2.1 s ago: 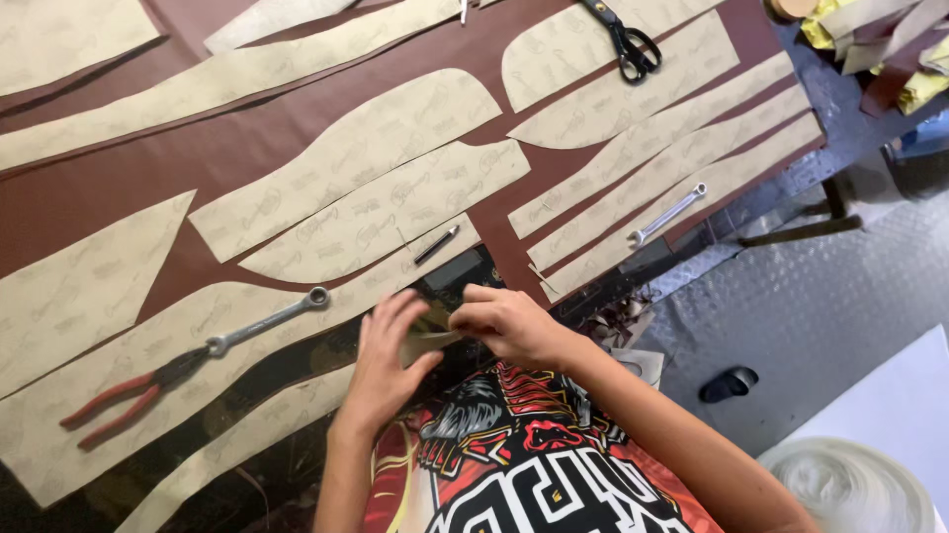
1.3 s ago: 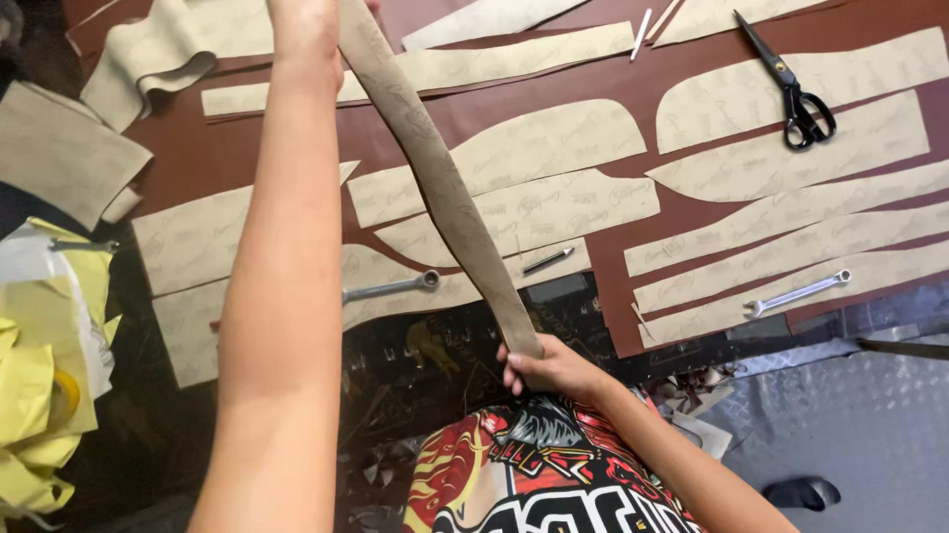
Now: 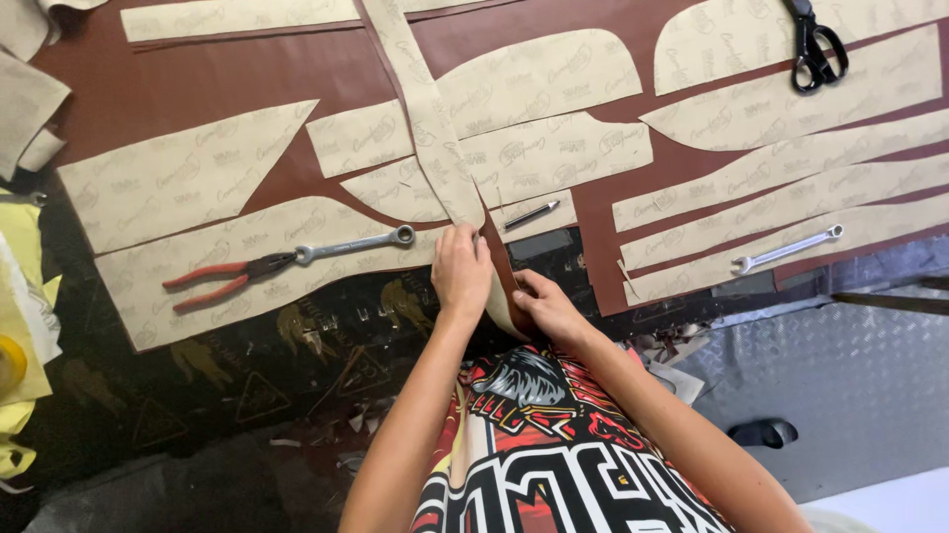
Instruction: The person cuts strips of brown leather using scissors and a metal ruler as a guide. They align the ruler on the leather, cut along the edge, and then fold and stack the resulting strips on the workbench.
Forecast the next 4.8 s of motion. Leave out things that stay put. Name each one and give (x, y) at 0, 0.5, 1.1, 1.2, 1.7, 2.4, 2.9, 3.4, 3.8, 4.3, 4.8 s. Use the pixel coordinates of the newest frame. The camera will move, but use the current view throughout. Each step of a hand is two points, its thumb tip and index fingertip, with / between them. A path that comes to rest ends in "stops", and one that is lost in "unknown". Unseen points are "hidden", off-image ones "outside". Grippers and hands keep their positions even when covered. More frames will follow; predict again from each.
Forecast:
long wavy brown leather strip with beige backing: (430, 126) (434, 137) (378, 124) (377, 118) (410, 93) (408, 88) (417, 106) (408, 102) stops
thin white marking pen: outside outside outside outside outside outside (607, 33) (409, 177) (395, 190) (411, 173) (420, 209)
left hand: (481, 242)/(473, 235) (401, 263)/(397, 254) (433, 237)/(404, 178) (442, 243)/(408, 167) (455, 227)/(427, 130) (447, 216)/(423, 119) (421, 197)/(408, 150) (447, 225)/(425, 142) (445, 227)/(427, 144) (448, 223)/(425, 140) (451, 225)/(424, 131)
right hand: (514, 296)/(503, 283) (514, 287)/(508, 275) (562, 129)/(564, 121) (585, 77)/(589, 60) outside outside (603, 80)/(609, 72) (443, 191)/(445, 173) (440, 204)/(436, 195) (452, 185)/(448, 181) (458, 220)/(457, 223)

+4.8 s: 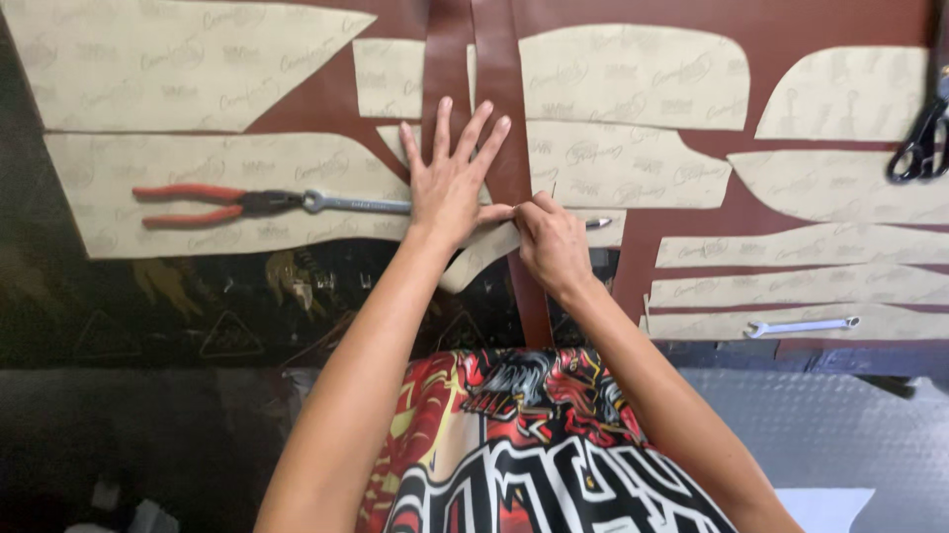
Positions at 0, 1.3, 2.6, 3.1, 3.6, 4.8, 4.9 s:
long wavy brown leather strip with beige backing: (500, 81) (414, 114) outside outside outside outside outside
left hand: (508, 220)/(507, 116) (419, 203)/(362, 137) outside outside outside outside outside
right hand: (520, 218)/(518, 220) (447, 267)/(461, 199) outside outside outside outside outside

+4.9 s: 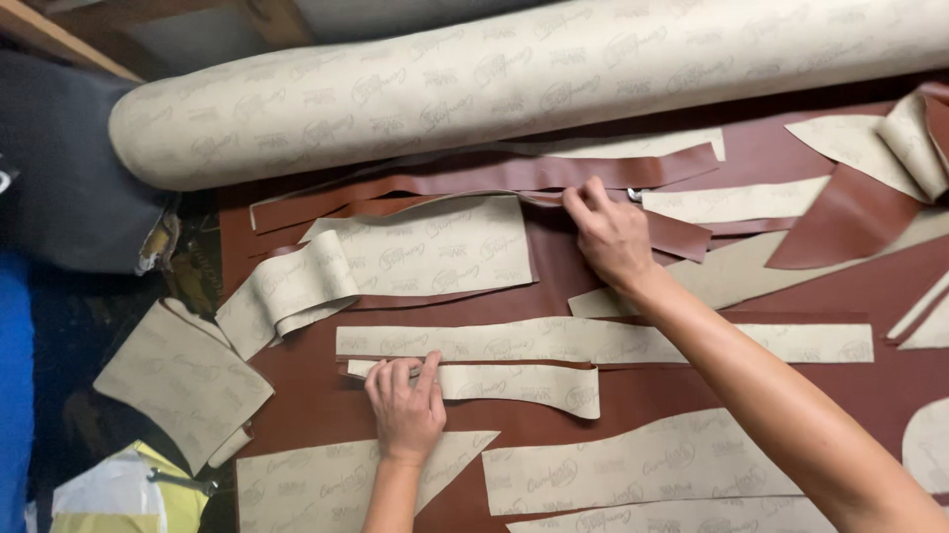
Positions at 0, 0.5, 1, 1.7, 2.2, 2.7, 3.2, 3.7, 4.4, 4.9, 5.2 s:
long wavy brown leather strip with beige backing: (504, 383) (503, 381) (498, 379) (497, 378) (506, 391) (572, 510) stops
long tapered brown leather strip: (549, 160) (549, 160) (549, 160) (560, 149) (561, 131) outside outside outside outside outside outside
long brown leather strip with white marking: (556, 201) (474, 251) (561, 166) (547, 177) (643, 264) stops
thin white marking pen: hidden (634, 299) hidden hidden hidden hidden hidden hidden hidden outside outside
left hand: (434, 382)/(436, 352) (435, 377)/(438, 348) (430, 377)/(432, 347) (426, 375)/(429, 346) (438, 390)/(439, 364) (747, 528)/(724, 441) outside outside outside outside outside
right hand: (587, 212)/(569, 193) (575, 317)/(544, 293) (642, 168)/(630, 161) (622, 160)/(620, 145) (738, 95)/(730, 86) outside outside outside outside outside outside

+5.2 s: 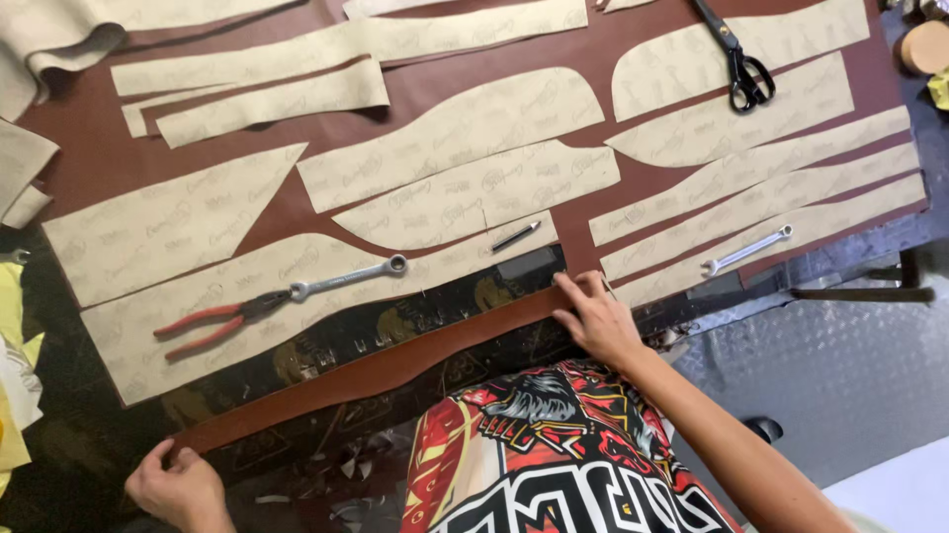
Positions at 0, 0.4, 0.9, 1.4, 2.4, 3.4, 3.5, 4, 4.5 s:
long wavy brown leather strip with beige backing: (274, 104) (274, 104) outside outside outside outside stops
long brown leather strip with white marking: outside outside outside outside outside outside outside outside (314, 33)
thin white marking pen: (605, 284) hidden hidden hidden outside hidden hidden hidden outside
left hand: (175, 451)/(169, 451) (262, 361)/(254, 343) (233, 81)/(225, 47) (248, 141)/(219, 111) (6, 134)/(11, 139) outside outside outside (85, 62)/(100, 51)
right hand: (559, 314)/(561, 278) (526, 267)/(522, 251) (281, 63)/outside (273, 87)/(293, 69) (477, 27)/(484, 27) outside outside outside outside

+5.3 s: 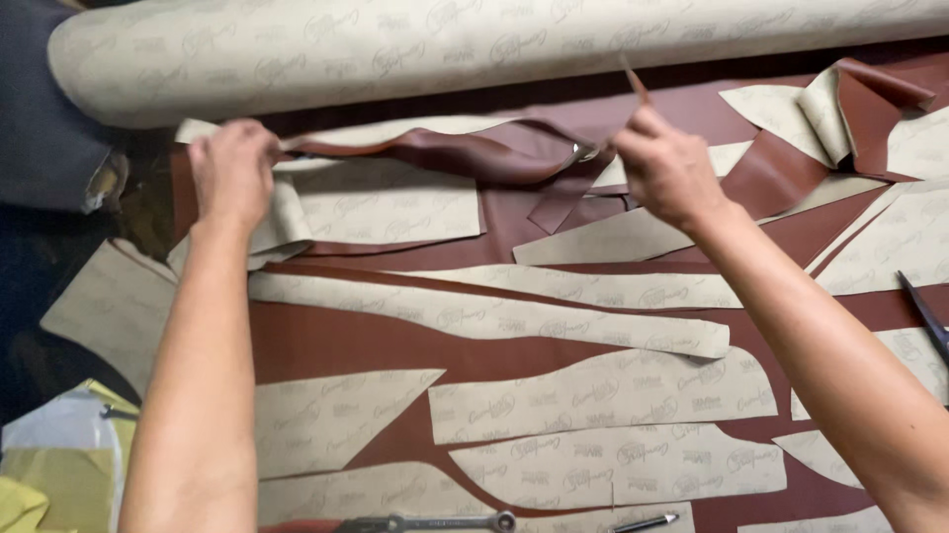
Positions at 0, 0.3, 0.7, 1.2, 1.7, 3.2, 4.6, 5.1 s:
long brown leather strip with white marking: (430, 136) (444, 130) (441, 115) (464, 200) (490, 464) outside (562, 507) (518, 432)
long brown leather strip with beige backing: (474, 158) (474, 158) (470, 139) hidden hidden hidden hidden hidden
left hand: (258, 155)/(275, 149) (291, 148)/(311, 114) (354, 134)/(349, 105) (386, 205)/(441, 157) (337, 423)/(343, 390) outside (322, 432)/(328, 419) (291, 375)/(293, 364)
right hand: (627, 153)/(612, 146) (587, 131)/(576, 125) (531, 135)/(541, 115) (518, 206)/(489, 124) (666, 378)/(630, 310) outside (828, 485)/(836, 484) (755, 421)/(754, 401)

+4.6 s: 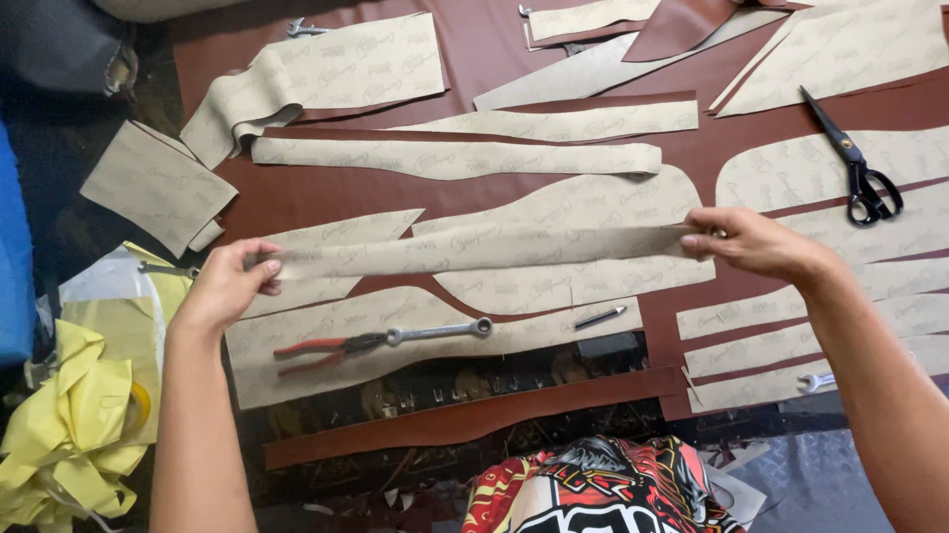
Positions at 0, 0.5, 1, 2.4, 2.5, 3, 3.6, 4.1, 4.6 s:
long brown leather strip with white marking: (482, 249) (447, 198) (511, 163) (375, 240) (404, 239) (359, 214) (432, 198) (441, 160) (451, 174)
left hand: (281, 264)/(285, 256) (244, 222)/(244, 213) (517, 223)/(519, 196) (159, 190)/(123, 172) (191, 195)/(182, 178) (264, 154)/(237, 130) (221, 182)/(219, 166) (258, 171)/(208, 149) (352, 181)/(356, 158)
right hand: (682, 243)/(690, 246) (629, 197)/(632, 188) (512, 143)/(501, 88) (572, 296)/(561, 275) (581, 281)/(568, 263) (437, 291)/(430, 268) (611, 202)/(615, 211) (623, 178)/(632, 140) (613, 193)/(607, 166)

